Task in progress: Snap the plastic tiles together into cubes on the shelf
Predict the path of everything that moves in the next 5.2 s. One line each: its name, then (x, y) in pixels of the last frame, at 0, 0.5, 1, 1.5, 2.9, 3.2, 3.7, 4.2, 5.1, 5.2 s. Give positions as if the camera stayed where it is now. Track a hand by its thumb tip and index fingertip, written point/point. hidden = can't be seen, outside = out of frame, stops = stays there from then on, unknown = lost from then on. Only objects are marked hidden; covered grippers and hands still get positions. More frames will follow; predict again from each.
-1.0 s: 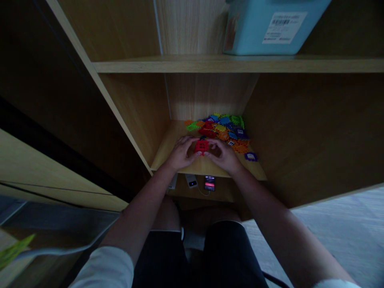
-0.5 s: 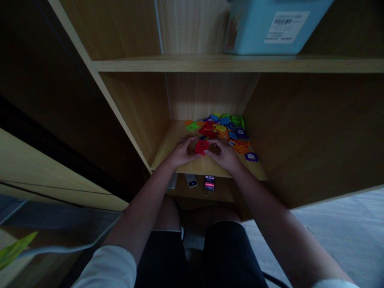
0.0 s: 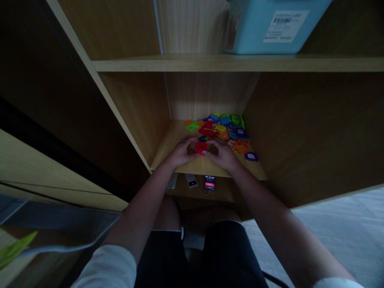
right hand: (203, 152)/(205, 145) (203, 152)/(204, 146) (203, 152)/(205, 146) (203, 152)/(205, 145) (210, 143)/(211, 138) (209, 145)/(212, 140) (208, 145)/(212, 140) (209, 145)/(212, 138) (214, 138)/(216, 132) (212, 139)/(215, 132)

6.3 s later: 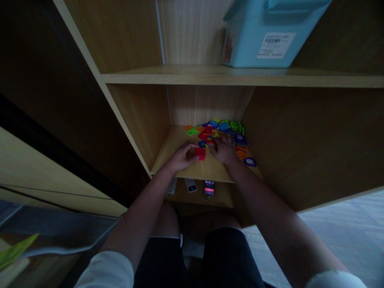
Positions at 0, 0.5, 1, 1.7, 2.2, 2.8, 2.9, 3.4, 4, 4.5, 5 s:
red plastic tile: (211, 142) (212, 141) (213, 146) (212, 142) (202, 148) stops
left hand: (199, 158)/(199, 149) (199, 158)/(199, 148) (198, 157)/(198, 148) (199, 158)/(198, 148) (198, 152)/(197, 148) (195, 150)/(194, 153) (195, 150)/(194, 153) (201, 160)/(196, 144) stops
right hand: (210, 145)/(214, 139) (215, 141)/(214, 140) (214, 148)/(214, 148) (212, 147)/(215, 144) (204, 156)/(206, 148) (202, 157)/(202, 150) (202, 157)/(203, 150) (206, 155)/(209, 146) (203, 157)/(205, 148) (203, 157)/(205, 148) (224, 141)/(222, 140)

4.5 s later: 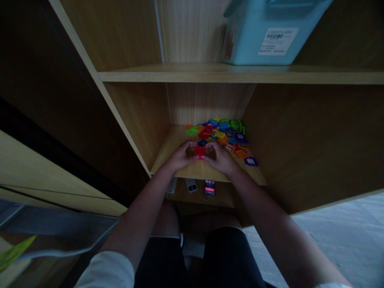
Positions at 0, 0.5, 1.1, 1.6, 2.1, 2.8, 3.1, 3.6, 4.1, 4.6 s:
right hand: (203, 157)/(206, 147) (225, 140)/(222, 140) (231, 147)/(239, 142) (230, 147)/(230, 148) (228, 147)/(227, 149) (223, 148)/(227, 139) (223, 147)/(230, 137) (229, 145)/(233, 138) (230, 145)/(232, 136) (232, 145)/(232, 142)

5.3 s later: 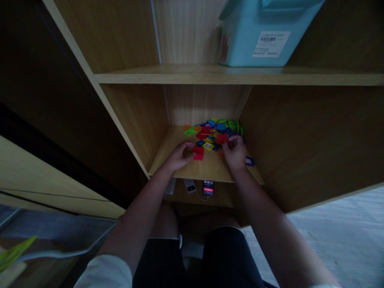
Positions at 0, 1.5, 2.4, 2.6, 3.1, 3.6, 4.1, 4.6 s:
red plastic tile: (221, 139) (198, 147) (198, 149) (201, 146) (199, 150) stops
right hand: (224, 142)/(228, 139) (203, 156)/(201, 146) (202, 157)/(204, 150) (205, 153)/(209, 144) (203, 155)/(207, 146) (202, 156)/(205, 147) (203, 155)/(205, 147) (223, 147)/(226, 145)

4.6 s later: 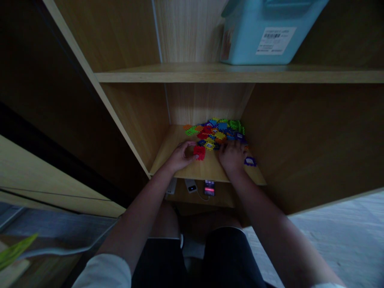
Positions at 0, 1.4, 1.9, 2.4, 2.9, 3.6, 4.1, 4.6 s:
red plastic tile: hidden hidden hidden (230, 143) (222, 141) (219, 144) (211, 149) (206, 154)
left hand: (198, 157)/(196, 145) (196, 154)/(196, 145) (196, 153)/(196, 145) (196, 153)/(195, 145) (195, 153)/(194, 145) (195, 152)/(194, 145) (200, 158)/(199, 147) (204, 166)/(204, 149)
right hand: (225, 147)/(228, 144) (233, 149)/(234, 145) (233, 150)/(236, 147) (231, 145)/(231, 140) (223, 141)/(227, 136) (218, 145)/(222, 138) (212, 149)/(215, 142) (208, 153)/(212, 150)

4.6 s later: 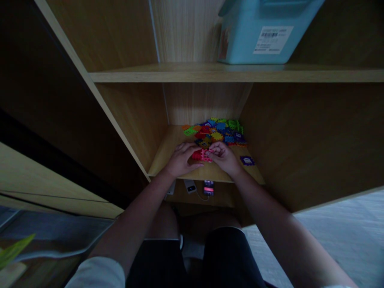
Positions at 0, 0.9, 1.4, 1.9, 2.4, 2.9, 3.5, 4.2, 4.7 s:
red plastic tile: (205, 154) (201, 152) (202, 148) (199, 149) stops
left hand: (203, 166)/(202, 149) (198, 160)/(198, 148) (200, 159)/(196, 140) (199, 158)/(195, 142) (197, 157)/(195, 142) (198, 157)/(195, 143) (190, 147)/(192, 143) (186, 152)/(189, 150) (187, 153)/(190, 151)
right hand: (207, 153)/(211, 150) (204, 161)/(205, 148) (204, 155)/(206, 146) (202, 154)/(204, 147) (201, 155)/(203, 148) (201, 155)/(203, 148) (214, 144)/(212, 145) (214, 144)/(211, 148) (210, 142)/(207, 140)

